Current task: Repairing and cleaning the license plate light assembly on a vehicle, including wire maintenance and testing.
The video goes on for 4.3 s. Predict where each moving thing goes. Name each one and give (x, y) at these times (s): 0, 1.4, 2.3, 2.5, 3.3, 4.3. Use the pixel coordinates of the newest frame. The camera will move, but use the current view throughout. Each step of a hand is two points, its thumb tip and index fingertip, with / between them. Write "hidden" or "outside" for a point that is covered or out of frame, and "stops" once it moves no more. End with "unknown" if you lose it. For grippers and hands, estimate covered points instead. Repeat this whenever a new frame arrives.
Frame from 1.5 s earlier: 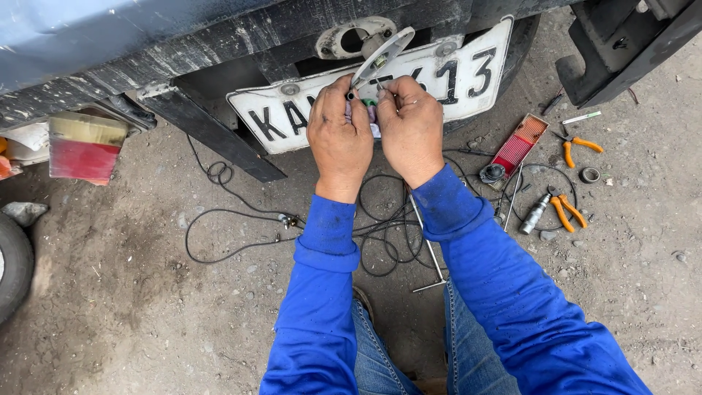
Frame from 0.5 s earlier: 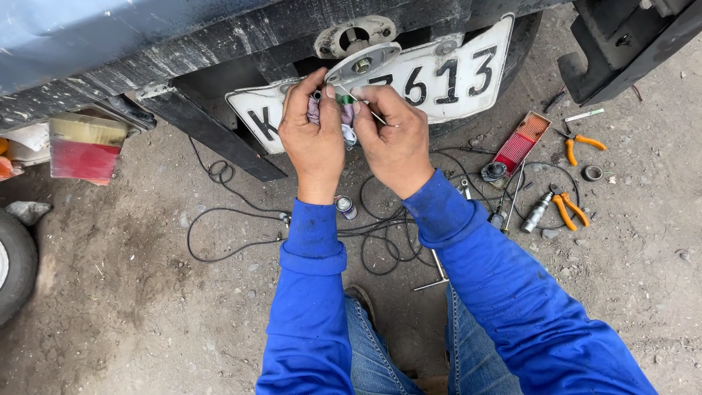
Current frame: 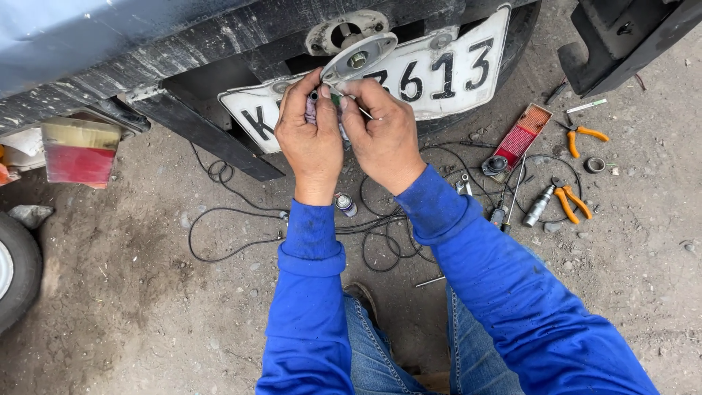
pink, white and green rag: (338, 113) (318, 114) (335, 125) (336, 124) (314, 101) (338, 102)
left hand: (321, 90)/(318, 72) (321, 94)/(323, 77) (323, 74)/(328, 68) (328, 78)/(332, 72) (328, 77)/(332, 76) (322, 77)/(323, 74)
right hand: (349, 101)/(343, 91) (351, 105)/(343, 106) (355, 99)/(345, 89) (355, 98)/(345, 86) (357, 102)/(351, 104) (358, 104)/(352, 96)

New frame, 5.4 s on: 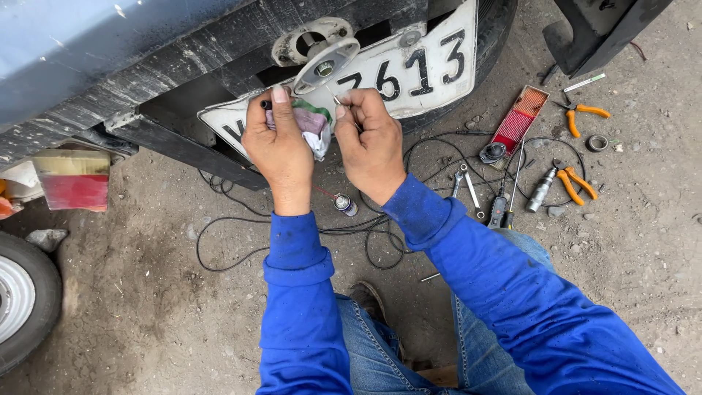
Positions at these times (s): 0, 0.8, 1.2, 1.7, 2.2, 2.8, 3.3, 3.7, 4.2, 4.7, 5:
oval metal lamp base: (326, 67) (324, 66) (323, 65) (323, 65) (323, 65) (323, 65) (317, 59) (314, 58) (309, 70) stops
pink, white and green rag: (311, 126) (317, 221) (263, 268) (265, 276) (275, 246) (328, 157) (326, 131) (321, 131) (308, 130) stops
black probe sleeve: (267, 105) (288, 177) (231, 236) (245, 240) (233, 218) hidden hidden hidden (272, 103) stops
thin metal probe pin: (342, 108) (318, 180) hidden hidden hidden hidden hidden hidden hidden hidden hidden
blue WD-40 spray can: (346, 205) hidden hidden hidden (383, 238) (443, 163) (427, 158) (418, 157) (401, 128) (396, 121) (398, 119)
left hand: (277, 91)/(286, 95) (304, 172)/(314, 177) (232, 226)/(241, 230) (246, 235)/(253, 239) (241, 213)/(247, 212) (294, 116)/(276, 95) (290, 88)/(297, 91) (288, 89)/(292, 90) (277, 92)/(271, 82) stops
right hand: (349, 110)/(342, 104) (330, 190)/(319, 161) (333, 208)/(341, 203) (315, 238)/(319, 228) (388, 225)/(377, 179) (420, 157)/(484, 86) (400, 150)/(440, 96) (392, 150)/(430, 100) (379, 128)/(395, 90) (375, 122)/(389, 83) (376, 120)/(393, 82)

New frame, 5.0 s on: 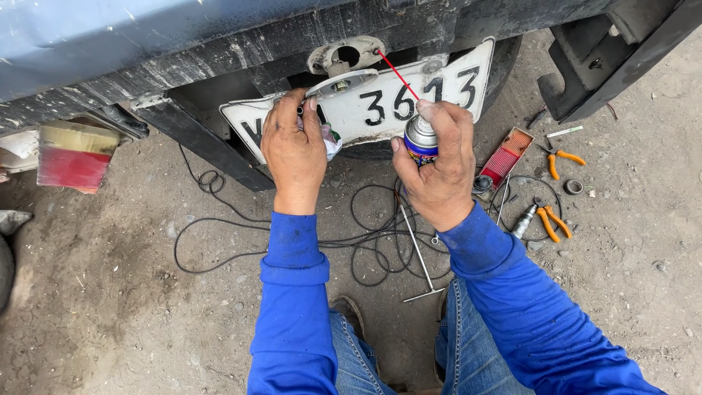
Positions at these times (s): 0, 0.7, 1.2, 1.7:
oval metal lamp base: (342, 84) (359, 76) stops
pink, white and green rag: (331, 142) hidden hidden (349, 150)
blue WD-40 spray can: (422, 140) (358, 156) (355, 150) (369, 155)
left hand: (308, 100)/(305, 92) (337, 112)/(330, 100) (336, 116)/(329, 94) (335, 113)/(322, 88)
right hand: (400, 138)/(424, 106) (345, 156)/(350, 121) (340, 149)/(352, 118) (350, 156)/(371, 121)

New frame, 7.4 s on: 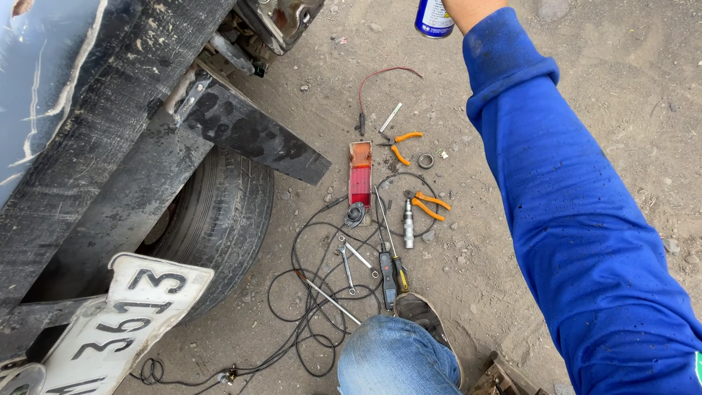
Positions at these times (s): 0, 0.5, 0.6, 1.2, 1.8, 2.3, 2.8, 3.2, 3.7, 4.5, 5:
thin metal probe pin: hidden hidden hidden hidden hidden hidden (262, 350) outside outside outside hidden
blue WD-40 spray can: hidden hidden hidden (441, 296) (334, 266) (302, 259) stops

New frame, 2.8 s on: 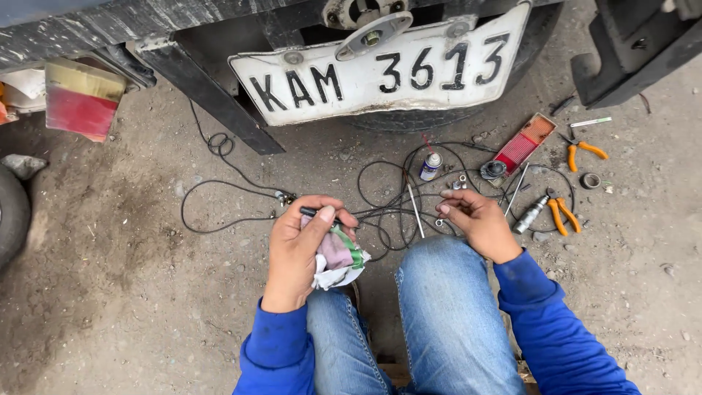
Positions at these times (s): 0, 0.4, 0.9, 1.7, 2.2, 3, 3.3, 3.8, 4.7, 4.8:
pink, white and green rag: (339, 259) (397, 284) (348, 268) (360, 286) (361, 289) (367, 294) (354, 286) (356, 288) (332, 284) (339, 284)
black probe sleeve: (311, 212) (386, 231) (407, 213) (397, 230) (390, 240) (375, 245) (349, 240) (350, 246) (336, 243) (333, 235)
thin metal probe pin: (434, 195) (421, 234) (401, 235) (373, 237) hidden hidden (375, 237) (376, 243) (361, 265) (361, 254)
left hand: (332, 211)/(339, 203) (417, 245)/(414, 226) (344, 221)/(339, 222) (366, 244)/(375, 240) (365, 249)/(371, 240) (370, 260)/(361, 222) (345, 239)/(349, 234) (348, 245)/(349, 240) (328, 232)/(330, 233) (326, 229)/(328, 232)
right hand: (444, 209)/(442, 194) (416, 261)/(411, 225) (421, 231)/(412, 218) (417, 234)/(407, 223) (417, 240)/(406, 235) (388, 251)/(379, 245) (394, 248)/(388, 231) (393, 245)/(390, 247) (371, 281)/(382, 281) (376, 270)/(382, 270)

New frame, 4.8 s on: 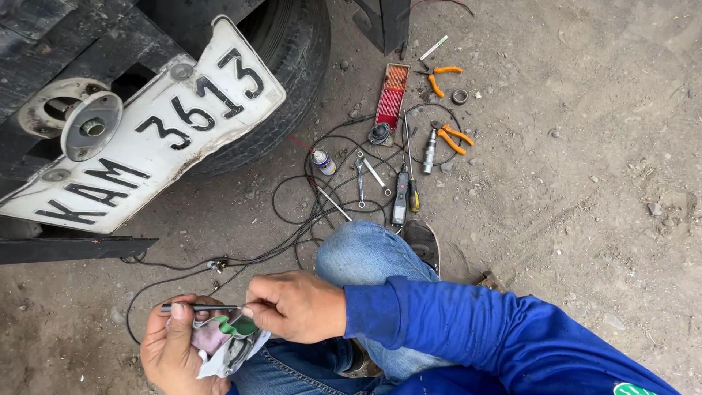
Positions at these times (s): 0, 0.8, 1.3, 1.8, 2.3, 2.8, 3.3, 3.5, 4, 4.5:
pink, white and green rag: (227, 343) (222, 346) (237, 330) (247, 339) (195, 377) (305, 311) (305, 311) (301, 321) (317, 317) (270, 290)
black probe sleeve: (189, 307) hidden hidden hidden hidden (320, 182) (294, 203) (293, 211) (287, 214) (145, 244)
thin metal probe pin: (226, 307) hidden hidden hidden hidden (321, 213) hidden hidden hidden (109, 241)
dark gray circuit tester: (400, 199) (400, 199) (399, 189) (463, 164) (379, 288) (301, 244) (297, 247) (291, 256) (299, 251) (200, 252)
left hand: (182, 305)/(191, 305) (199, 311)/(198, 308) (225, 301)/(220, 298) (219, 304)/(234, 304) (295, 329)/(273, 311) (318, 263)/(300, 247) (316, 260)/(300, 257) (314, 268)/(300, 267) (325, 263)/(312, 267) (235, 241)/(238, 246)
right hand: (249, 313)/(259, 307) (401, 177)/(407, 183) (387, 214)/(407, 206) (473, 198)/(459, 188) (411, 307)/(397, 274) (319, 146)/(291, 160) (288, 170)/(264, 177) (283, 174)/(264, 181) (281, 178)/(277, 189) (241, 262)/(242, 209)

